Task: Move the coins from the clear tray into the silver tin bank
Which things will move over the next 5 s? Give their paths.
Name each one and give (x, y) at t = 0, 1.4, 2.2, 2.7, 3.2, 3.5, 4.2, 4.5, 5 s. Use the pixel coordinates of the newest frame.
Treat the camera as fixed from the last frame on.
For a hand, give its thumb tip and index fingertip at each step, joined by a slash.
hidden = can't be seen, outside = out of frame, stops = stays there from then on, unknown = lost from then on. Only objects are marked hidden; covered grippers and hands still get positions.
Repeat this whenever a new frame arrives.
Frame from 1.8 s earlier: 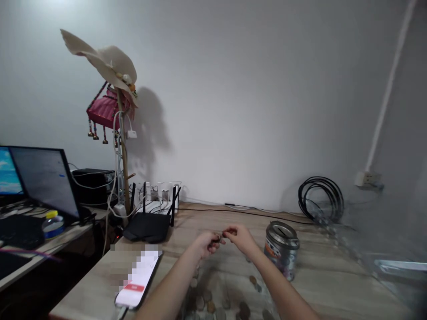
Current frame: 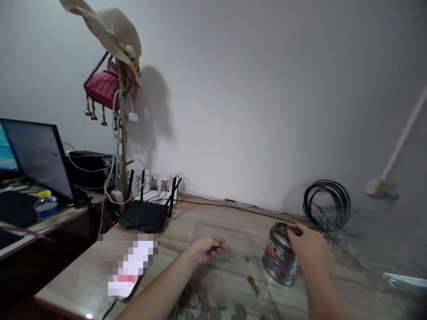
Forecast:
small metal coin: hidden hidden (245, 224) (287, 229) hidden hidden hidden hidden hidden
left hand: (222, 245)/(224, 242) (227, 245)/(225, 239) (222, 244)/(226, 241) (219, 243)/(222, 237) (221, 244)/(225, 238) (223, 241)/(225, 238) (222, 233)/(226, 239) (220, 233)/(224, 237) (210, 218)/(226, 230)
right hand: (290, 228)/(289, 229) (290, 229)/(286, 229) (247, 226)/(243, 226) (290, 230)/(287, 228) (289, 229)/(287, 227) (288, 224)/(286, 222) (283, 220)/(282, 219) (289, 227)/(289, 230) (216, 251)/(210, 246)

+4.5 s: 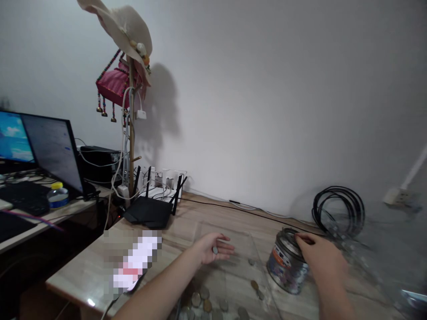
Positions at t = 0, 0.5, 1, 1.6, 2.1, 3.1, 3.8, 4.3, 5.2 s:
handful of coins: hidden hidden hidden hidden hidden outside outside (218, 262) (211, 239)
small metal coin: hidden (218, 246) (299, 235) hidden hidden hidden hidden hidden hidden
left hand: (224, 235)/(228, 239) (214, 219)/(231, 232) (227, 234)/(232, 239) (220, 229)/(224, 234) (212, 292)/(212, 281) outside outside (225, 252)/(229, 262) (214, 232)/(214, 232)
right hand: (298, 234)/(297, 237) (219, 253)/(213, 247) (298, 234)/(296, 234) (280, 226)/(275, 220) (221, 317)/(216, 286) outside outside (223, 257)/(221, 268) (291, 229)/(288, 230)

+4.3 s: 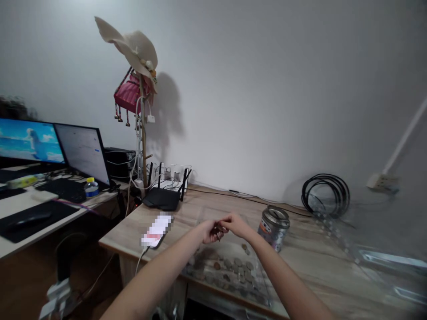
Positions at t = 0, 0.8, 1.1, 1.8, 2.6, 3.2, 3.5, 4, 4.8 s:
handful of coins: (218, 230) (212, 217) (215, 218) (216, 220) stops
small metal coin: hidden hidden hidden hidden (224, 218) (277, 210) hidden hidden hidden
left hand: (223, 224)/(225, 230) (215, 212)/(215, 211) (217, 213)/(217, 212) unknown
right hand: (220, 224)/(218, 231) (273, 206)/(272, 207) (221, 218)/(221, 219) (278, 208)/(278, 211) (225, 217)/(223, 219) (277, 209)/(278, 209) (231, 212)/(229, 211) (263, 205)/(262, 204) (257, 205)/(256, 204)

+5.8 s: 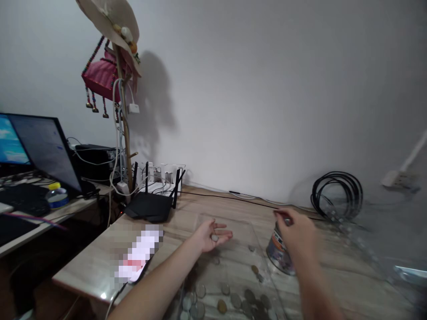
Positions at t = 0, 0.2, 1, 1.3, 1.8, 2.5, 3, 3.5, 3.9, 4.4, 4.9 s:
small metal coin: hidden hidden (218, 237) (240, 220) hidden hidden hidden hidden hidden hidden hidden
left hand: (215, 219)/(226, 227) (213, 219)/(223, 225) (217, 220)/(228, 227) (221, 223)/(230, 230) (215, 220)/(226, 226) (216, 212)/(231, 223) (217, 223)/(222, 222) (221, 261)/(217, 250) (218, 305)/(215, 301) outside/(229, 319) outside
right hand: (275, 217)/(273, 216) (299, 224)/(298, 226) (222, 242)/(216, 246) (247, 222)/(244, 223) (291, 219)/(289, 217) (265, 220)/(260, 217) (290, 215)/(286, 211) unknown

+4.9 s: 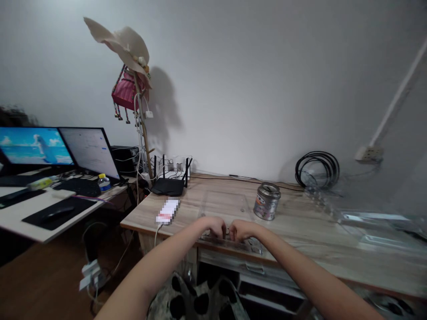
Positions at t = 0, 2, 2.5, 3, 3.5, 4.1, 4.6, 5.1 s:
handful of coins: (223, 232) (217, 219) (195, 210) (193, 212) (193, 209) (206, 202) (215, 193) (220, 200)
left hand: (220, 242)/(223, 241) (217, 214)/(215, 210) (196, 205)/(197, 197) (194, 207)/(195, 200) (194, 205)/(194, 199) (208, 197)/(207, 197) (217, 189)/(217, 188) (223, 194)/(223, 198)
right hand: (238, 244)/(232, 245) (221, 204)/(219, 202) unknown

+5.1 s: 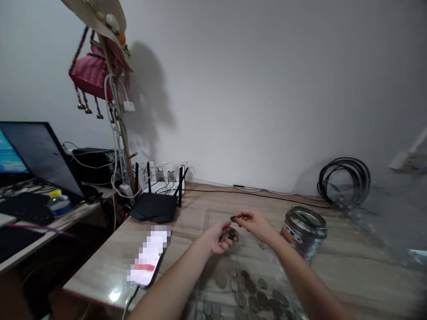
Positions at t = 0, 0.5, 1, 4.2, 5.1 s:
small metal coin: (233, 219) (306, 211) hidden hidden hidden
right hand: (234, 218)/(235, 221) (310, 212)/(308, 215) (237, 226)/(233, 225) (304, 213)/(305, 215) (232, 222)/(228, 221)

